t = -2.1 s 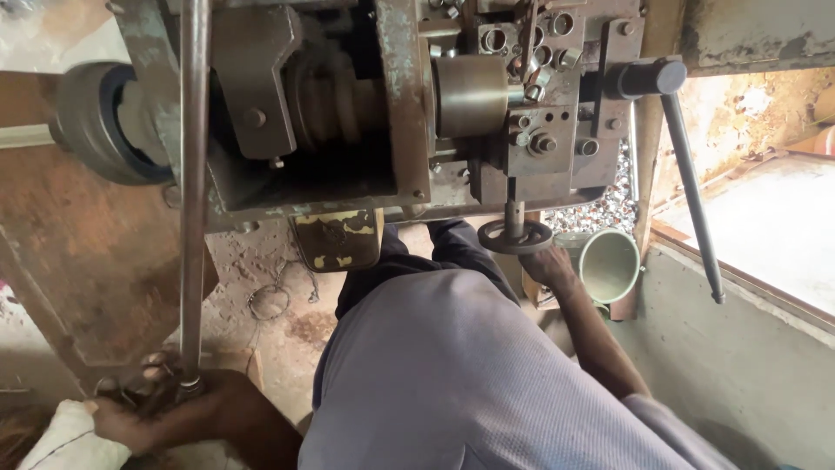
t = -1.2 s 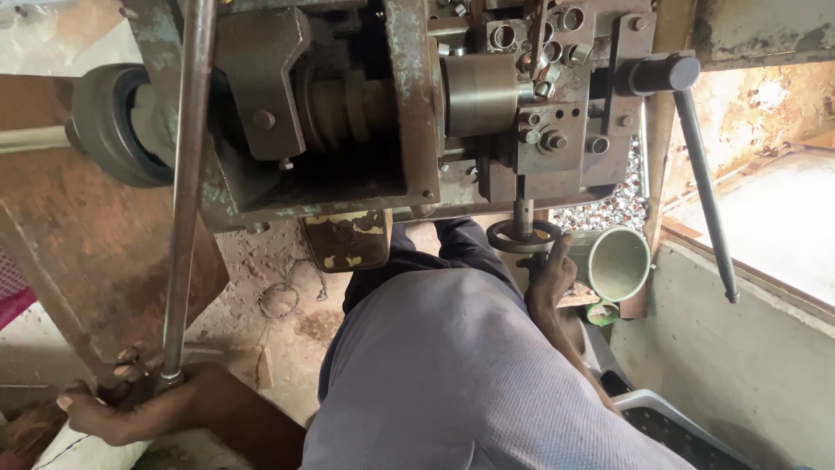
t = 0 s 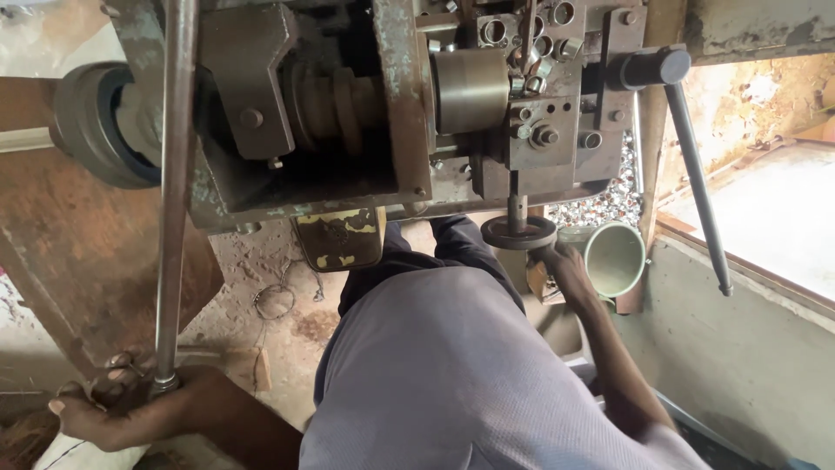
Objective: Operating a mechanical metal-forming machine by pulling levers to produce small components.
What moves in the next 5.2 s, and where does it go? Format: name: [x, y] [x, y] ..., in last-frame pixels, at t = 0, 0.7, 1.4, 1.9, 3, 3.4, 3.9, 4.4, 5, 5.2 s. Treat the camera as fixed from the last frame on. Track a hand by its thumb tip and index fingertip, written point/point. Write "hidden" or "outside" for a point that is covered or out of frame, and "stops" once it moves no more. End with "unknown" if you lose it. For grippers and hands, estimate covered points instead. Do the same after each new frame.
left hand: [136, 359]/[61, 402] [94, 402]/[69, 383] [122, 357]/[61, 398] [128, 358]/[67, 401] [125, 363]/[52, 407] [110, 393]/[75, 396] [104, 410]/[77, 391] [118, 378]/[73, 396] [144, 359]/[85, 409] [107, 380]/[72, 397]
right hand: [538, 249]/[525, 251] [526, 248]/[523, 232] [575, 235]/[535, 250] [573, 230]/[541, 249] [513, 254]/[508, 243] [518, 247]/[507, 250] [580, 236]/[546, 258] [518, 233]/[509, 248] [500, 241]/[493, 230] [493, 241]/[488, 238]

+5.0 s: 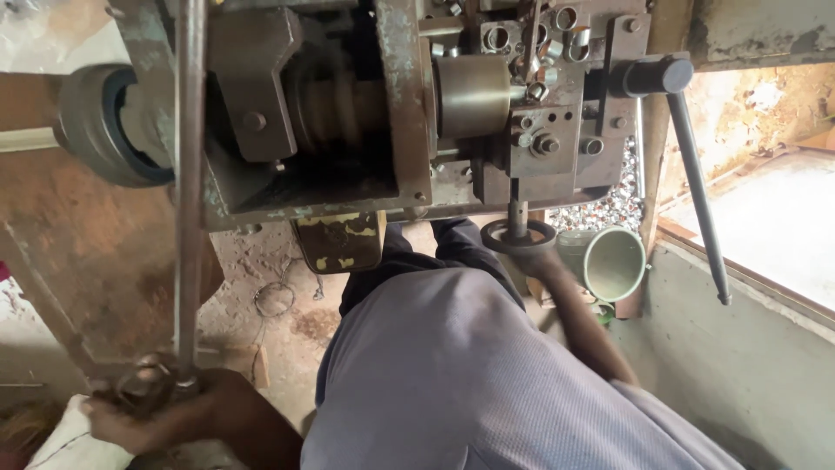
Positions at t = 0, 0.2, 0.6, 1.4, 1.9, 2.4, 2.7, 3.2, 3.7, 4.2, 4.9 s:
left hand: [144, 362]/[85, 412] [107, 382]/[72, 400] [99, 409]/[76, 389] [128, 373]/[69, 395] [83, 419]/[79, 378] [160, 362]/[101, 409] [80, 420]/[69, 381] [119, 377]/[68, 401] [120, 387]/[70, 394] [98, 418]/[76, 384] [130, 366]/[80, 414]
right hand: [501, 244]/[495, 234] [494, 245]/[489, 242] [500, 247]/[507, 234] [586, 239]/[552, 261] [492, 238]/[494, 242] [497, 241]/[501, 235] [499, 258]/[495, 254] [546, 245]/[524, 256] [587, 240]/[549, 261] [490, 235]/[492, 244] [503, 242]/[499, 239]

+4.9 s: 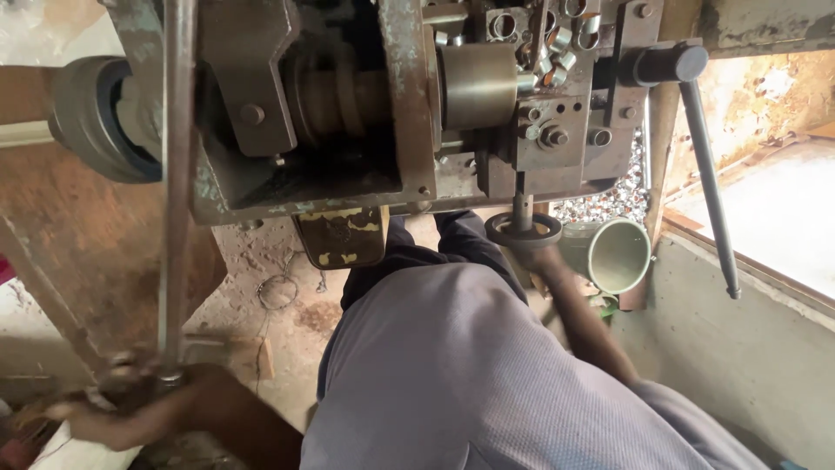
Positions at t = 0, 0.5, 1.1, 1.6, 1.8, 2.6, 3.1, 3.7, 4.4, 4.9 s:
left hand: [122, 365]/[71, 415] [68, 428]/[67, 383] [102, 400]/[68, 391] [115, 386]/[66, 395] [82, 402]/[67, 386] [89, 403]/[48, 394] [118, 370]/[60, 402] [120, 368]/[64, 397] [126, 357]/[56, 409] [127, 373]/[74, 405]
right hand: [503, 236]/[499, 233] [491, 246]/[493, 238] [585, 234]/[554, 260] [495, 232]/[497, 237] [539, 244]/[526, 251] [528, 247]/[524, 244] [563, 236]/[531, 250] [587, 234]/[552, 251] [540, 247]/[530, 239] [499, 242]/[491, 238]

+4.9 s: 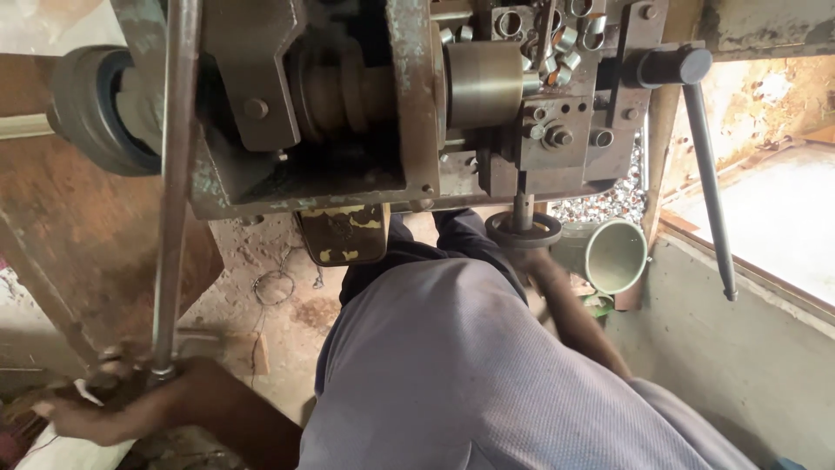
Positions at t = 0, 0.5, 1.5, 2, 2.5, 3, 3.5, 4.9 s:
left hand: [123, 367]/[69, 400] [102, 390]/[58, 387] [121, 357]/[61, 400] [142, 347]/[67, 400] [106, 359]/[44, 412] [79, 407]/[70, 378] [152, 360]/[69, 391] [102, 374]/[44, 397]
right hand: [500, 240]/[492, 235] [498, 244]/[497, 237] [576, 231]/[549, 252] [537, 255]/[522, 254] [485, 240]/[492, 233] [515, 246]/[511, 241] [590, 233]/[556, 256] [486, 240]/[492, 231]

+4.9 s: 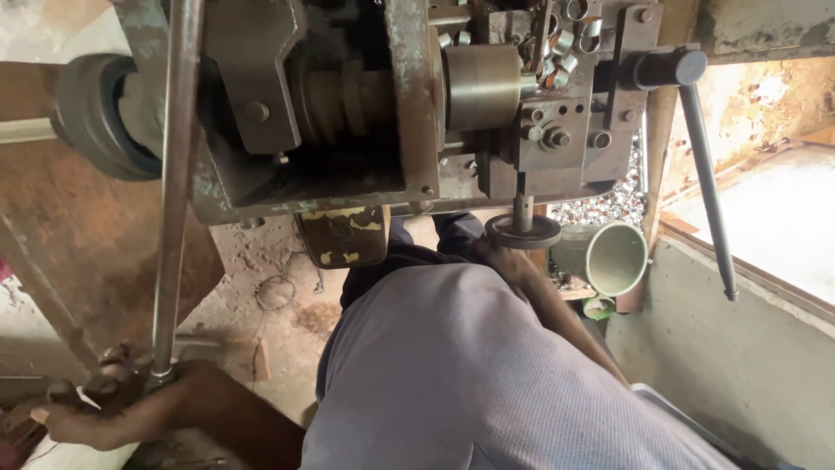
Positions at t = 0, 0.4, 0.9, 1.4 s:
left hand: [102, 379]/[43, 401] [123, 365]/[58, 407] [144, 364]/[66, 409] [162, 355]/[68, 408]
right hand: [484, 246]/[490, 237] [498, 247]/[501, 234] [591, 237]/[555, 252] [563, 233]/[534, 252]

